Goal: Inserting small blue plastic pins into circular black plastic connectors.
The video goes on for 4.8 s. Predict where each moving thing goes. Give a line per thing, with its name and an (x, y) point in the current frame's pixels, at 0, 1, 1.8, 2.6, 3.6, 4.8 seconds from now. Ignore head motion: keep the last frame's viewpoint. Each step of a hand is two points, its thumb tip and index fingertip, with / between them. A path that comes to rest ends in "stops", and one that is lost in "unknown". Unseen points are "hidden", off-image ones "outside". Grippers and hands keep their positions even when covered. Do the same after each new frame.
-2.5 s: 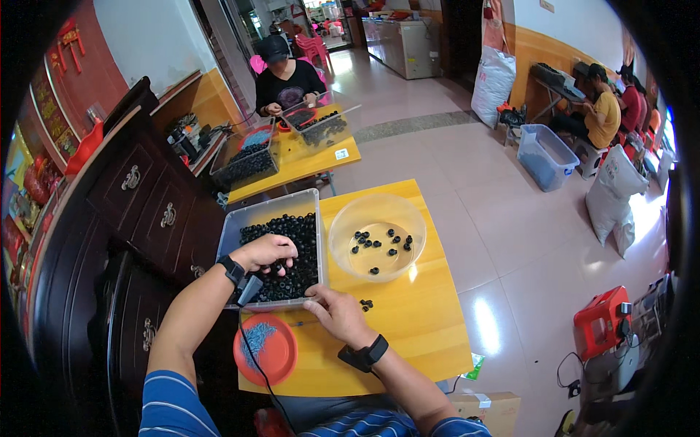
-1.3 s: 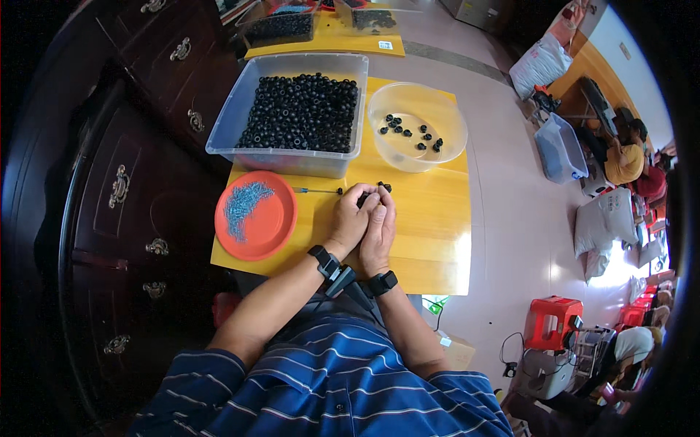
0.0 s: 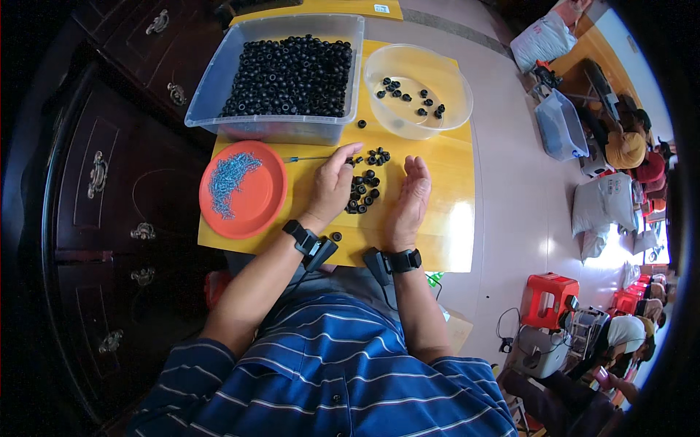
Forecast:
left hand: (345, 166)/(357, 146) (231, 220)/(231, 209) (241, 210)/(238, 205) (231, 202)/(236, 190) (239, 205)/(238, 201) (328, 248)/(327, 242)
right hand: (425, 179)/(416, 158) (336, 244)/(340, 228) (344, 229)/(342, 222) (351, 225)/(334, 217) (347, 233)/(341, 223) (343, 240)/(335, 236)

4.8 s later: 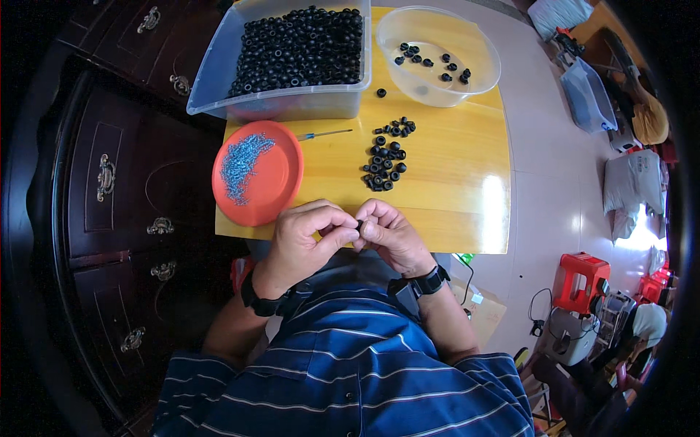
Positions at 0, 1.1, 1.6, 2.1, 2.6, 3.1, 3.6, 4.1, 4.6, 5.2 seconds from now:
round black plastic connector: (360, 226) (372, 238) (406, 207) (403, 208) (379, 210) (366, 210) (361, 216) (358, 222) (356, 238) (351, 239)
small blue pin: (355, 228) hidden (410, 206) (407, 208) (379, 212) hidden hidden hidden hidden hidden
small black plastic insert: hidden (370, 180) (370, 180) (371, 187) (351, 212) (349, 223) (353, 226) (353, 230) (351, 234) (349, 240)
left hand: (351, 232)/(349, 225) (376, 245)/(373, 236) (363, 193)/(366, 181) (366, 191)/(367, 182) (347, 212)/(350, 201) (347, 225)/(343, 215) (351, 229)/(346, 221) (352, 233)/(347, 225) (359, 256)/(365, 230) (360, 249)/(356, 231)
right hand: (368, 221)/(359, 218) (384, 236)/(365, 235) (425, 205)/(404, 202) (422, 205)/(402, 199) (393, 209)/(375, 202) (378, 210)/(361, 207) (374, 216)/(359, 215) (372, 221)/(357, 223) (367, 230)/(351, 235) (363, 232)/(348, 240)

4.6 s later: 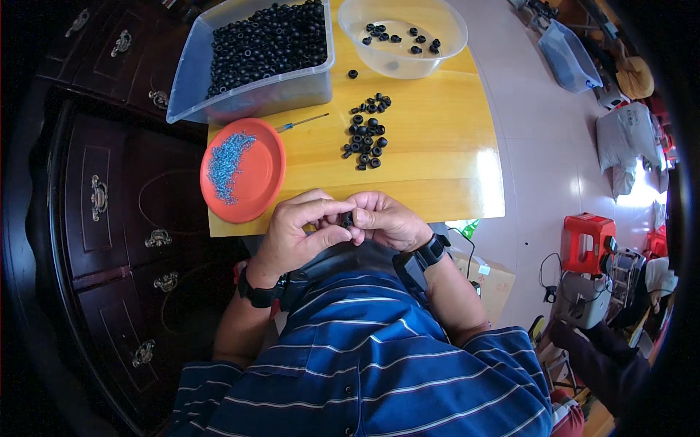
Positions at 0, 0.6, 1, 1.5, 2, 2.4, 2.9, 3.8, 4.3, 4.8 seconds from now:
round black plastic connector: (348, 220) (342, 221) (345, 220) (347, 212) (398, 113) (435, 51) (414, 30) stops
left hand: (350, 235)/(352, 208) (349, 228)/(343, 209) (349, 232)/(348, 206) (348, 217)/(346, 199) (238, 184)/(235, 173) (241, 182)/(239, 175) (250, 182)/(247, 179) (251, 194)/(247, 192) (260, 192)/(253, 188) (300, 205)/(294, 200)
right hand: (355, 208)/(340, 217) (350, 210)/(338, 221) (355, 204)/(343, 217) (354, 197)/(347, 210) (399, 102)/(396, 109) (432, 31)/(433, 33) (390, 144)/(388, 141) (369, 92)/(364, 89) (375, 80)/(379, 79) (400, 158)/(387, 167)

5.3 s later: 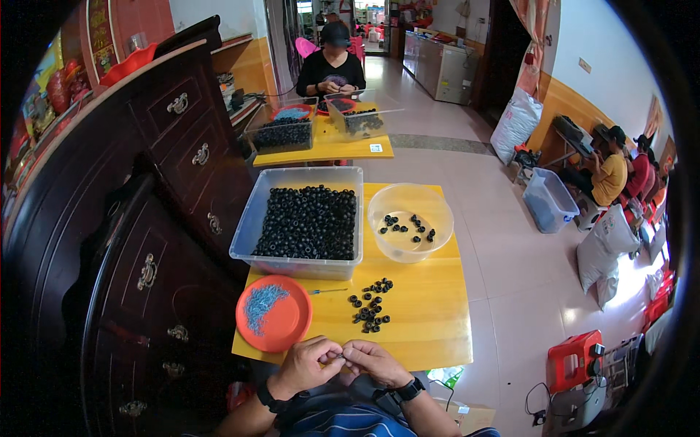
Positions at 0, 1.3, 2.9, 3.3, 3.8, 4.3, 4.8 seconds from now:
small blue pin: (342, 356) hidden (281, 320) (279, 316) (281, 321) (276, 320) (297, 330)
left hand: (342, 359)/(337, 352) (281, 324)/(282, 322) (278, 322)/(279, 320) (275, 319)/(275, 316) (276, 322)/(277, 317) (270, 320)/(270, 320) (279, 328)/(278, 327)
right hand: (347, 347)/(342, 359) (285, 318)/(284, 328) (284, 314)/(285, 327) (285, 311)/(284, 316) (288, 312)/(286, 326) (281, 321)/(283, 322) (287, 323)/(289, 328)

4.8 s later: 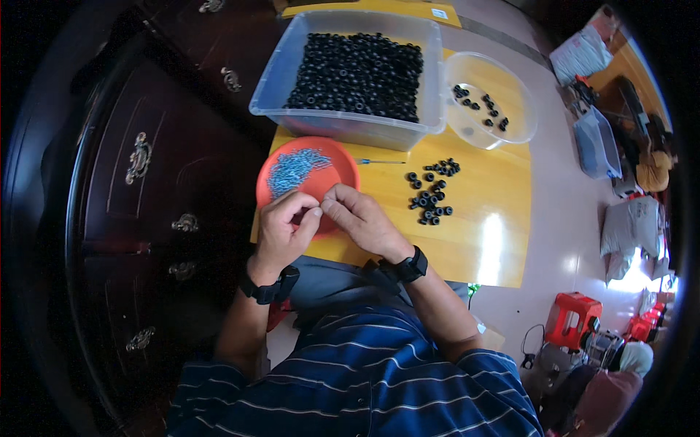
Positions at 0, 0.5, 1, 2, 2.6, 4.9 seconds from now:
round black plastic connector: hidden hidden (420, 238) (422, 264) (451, 241) (411, 245)
small blue pin: (340, 213) (368, 229) (406, 235) hidden (451, 242) hidden
small black plastic insert: hidden hidden hidden (428, 223) (419, 220) (411, 244)
left hand: (316, 209)/(314, 208) (360, 230)/(362, 226) (399, 238)/(399, 233) (420, 268)/(418, 255) (417, 225)/(417, 214) (404, 245)/(405, 238)
right hand: (326, 203)/(327, 209) (388, 229)/(376, 234) (423, 239)/(409, 228) (428, 265)/(420, 255) (463, 241)/(450, 234) (424, 243)/(414, 236)

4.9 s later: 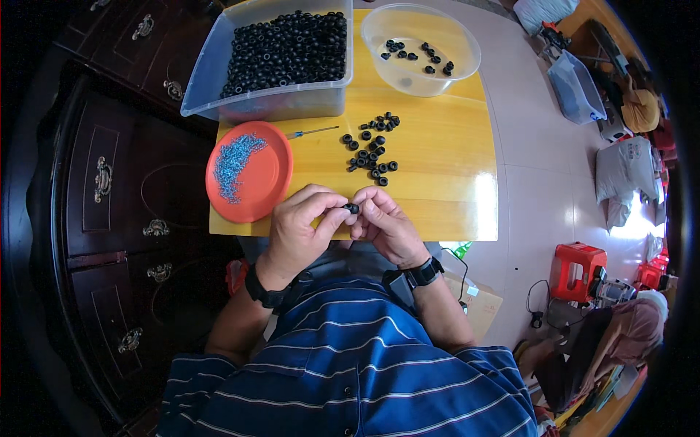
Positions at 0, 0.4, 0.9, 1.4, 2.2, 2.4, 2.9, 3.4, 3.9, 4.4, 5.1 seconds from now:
round black plastic connector: (353, 209) (355, 208) (354, 210) (353, 211) (346, 226) (347, 232) (349, 238) (350, 224) (347, 210) (339, 204) (338, 206)
small black plastic insert: (346, 206) (347, 209) (348, 212) (346, 214) hidden hidden hidden hidden hidden (334, 208) (332, 209)
right hand: (367, 204)/(356, 199) (365, 203)/(356, 199) (363, 206)/(355, 201) (362, 208)/(353, 201) (353, 216)/(347, 209) (355, 223)/(357, 218) (358, 227)/(362, 225) (363, 214)/(365, 214) (359, 204)/(344, 198) (354, 204)/(342, 192) (349, 203)/(339, 194)

